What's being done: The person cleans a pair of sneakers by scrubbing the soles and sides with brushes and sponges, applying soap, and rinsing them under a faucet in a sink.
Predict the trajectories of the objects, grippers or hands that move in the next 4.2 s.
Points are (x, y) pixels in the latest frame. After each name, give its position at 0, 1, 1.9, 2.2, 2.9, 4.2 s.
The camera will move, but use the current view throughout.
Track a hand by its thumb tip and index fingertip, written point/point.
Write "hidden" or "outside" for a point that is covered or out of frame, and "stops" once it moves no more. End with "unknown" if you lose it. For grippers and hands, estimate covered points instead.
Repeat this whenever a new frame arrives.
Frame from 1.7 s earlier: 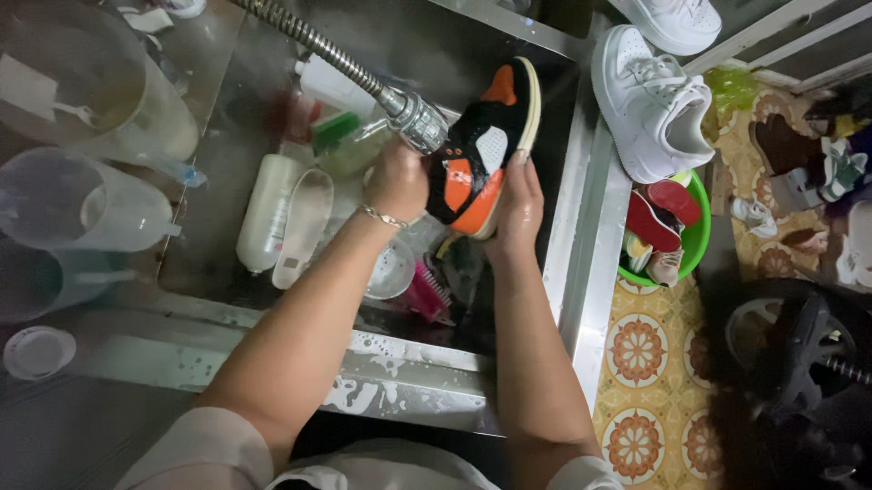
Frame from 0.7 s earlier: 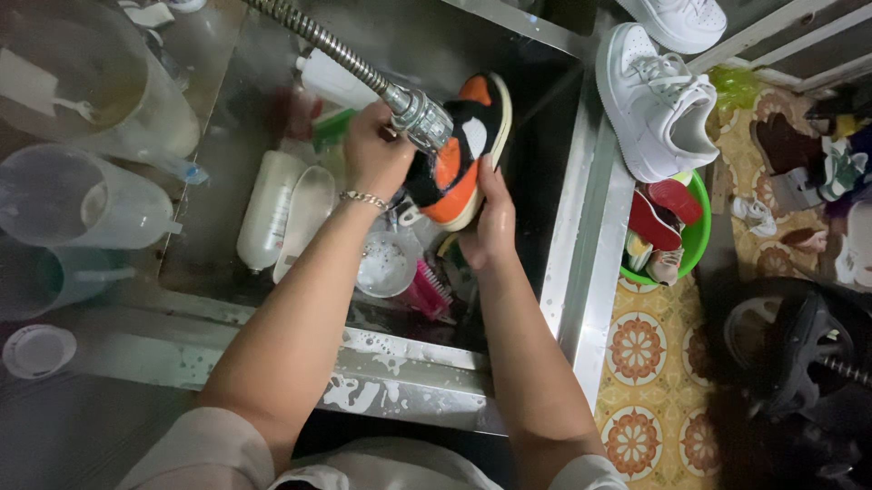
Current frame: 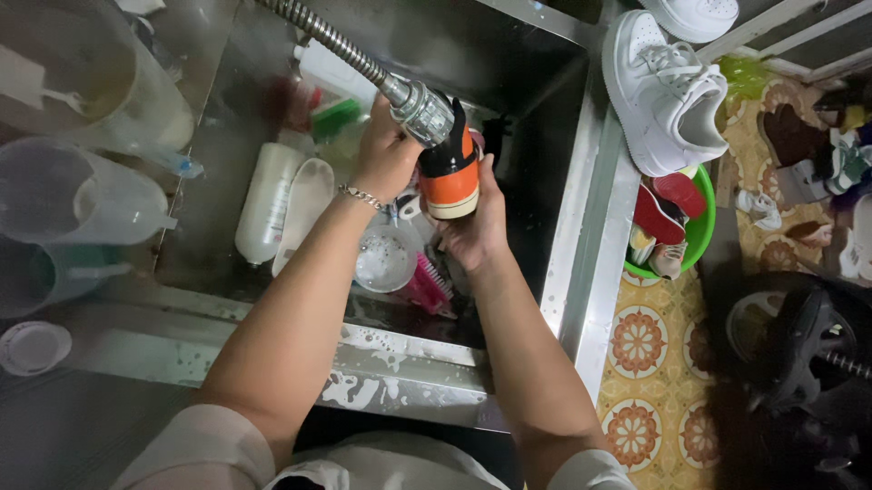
black and orange sneaker: (451, 163) (506, 129) (430, 152) (443, 161) (466, 176) (482, 192)
left hand: (429, 122)/(424, 107) (431, 150)/(439, 138) (396, 117)/(393, 124) (419, 136)/(415, 136) (434, 168)/(437, 173) (461, 163)/(462, 149)
right hand: (490, 153)/(437, 161) (499, 171)/(555, 129) (419, 206)/(489, 134) (439, 186)/(495, 135) (469, 187)/(530, 161) (537, 192)/(558, 171)

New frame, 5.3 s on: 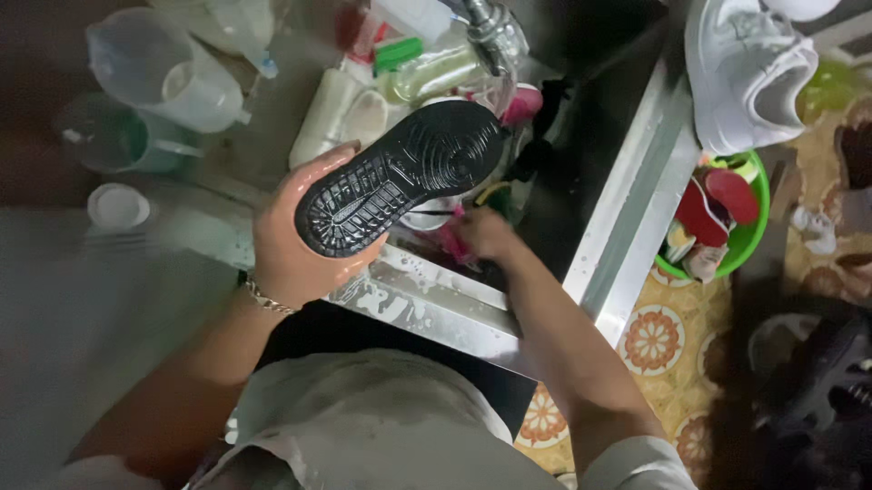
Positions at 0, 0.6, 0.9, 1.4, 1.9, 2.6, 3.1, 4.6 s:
black and orange sneaker: (399, 177) (348, 218) (325, 237) (331, 278) (375, 289) (363, 291) (362, 294) (389, 319)
pink scrub brush: (455, 238) (439, 236) (464, 190) (475, 244) (500, 360) (531, 487) outside outside
left hand: (388, 231)/(345, 155) (347, 270)/(288, 201) (328, 291)/(254, 232) (338, 315)/(286, 248) (380, 329)/(358, 256) (359, 327)/(357, 255) (361, 333)/(362, 250) (395, 353)/(387, 252)
right hand: (455, 223)/(457, 231) (445, 244)/(460, 225) (473, 182)/(501, 190) (442, 188)/(462, 174) (478, 270)/(499, 218) (438, 304)/(437, 269) (424, 343)/(409, 293) (422, 330)/(432, 266)

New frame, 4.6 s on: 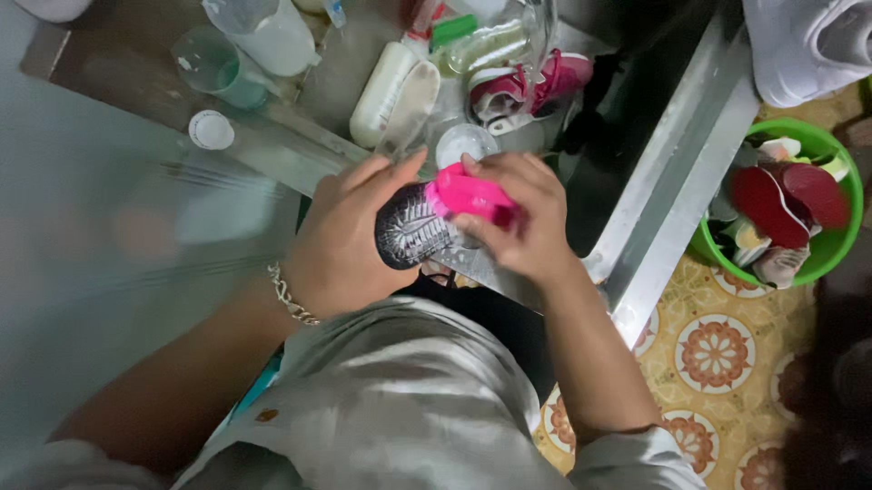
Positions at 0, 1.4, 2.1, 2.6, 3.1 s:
black and orange sneaker: (422, 222) (401, 239) (419, 244) (454, 148) (485, 83)
pink scrub brush: (471, 197) (469, 230) (501, 187) (542, 133) (537, 120)
left hand: (426, 260)/(424, 154) (398, 274)/(395, 201) (401, 286)/(402, 216) (441, 196)/(410, 133) (460, 129)/(439, 57)
right hand: (451, 224)/(463, 168) (453, 258)/(452, 218) (480, 208)/(486, 182) (558, 117)/(560, 104) (578, 42)/(560, 45)

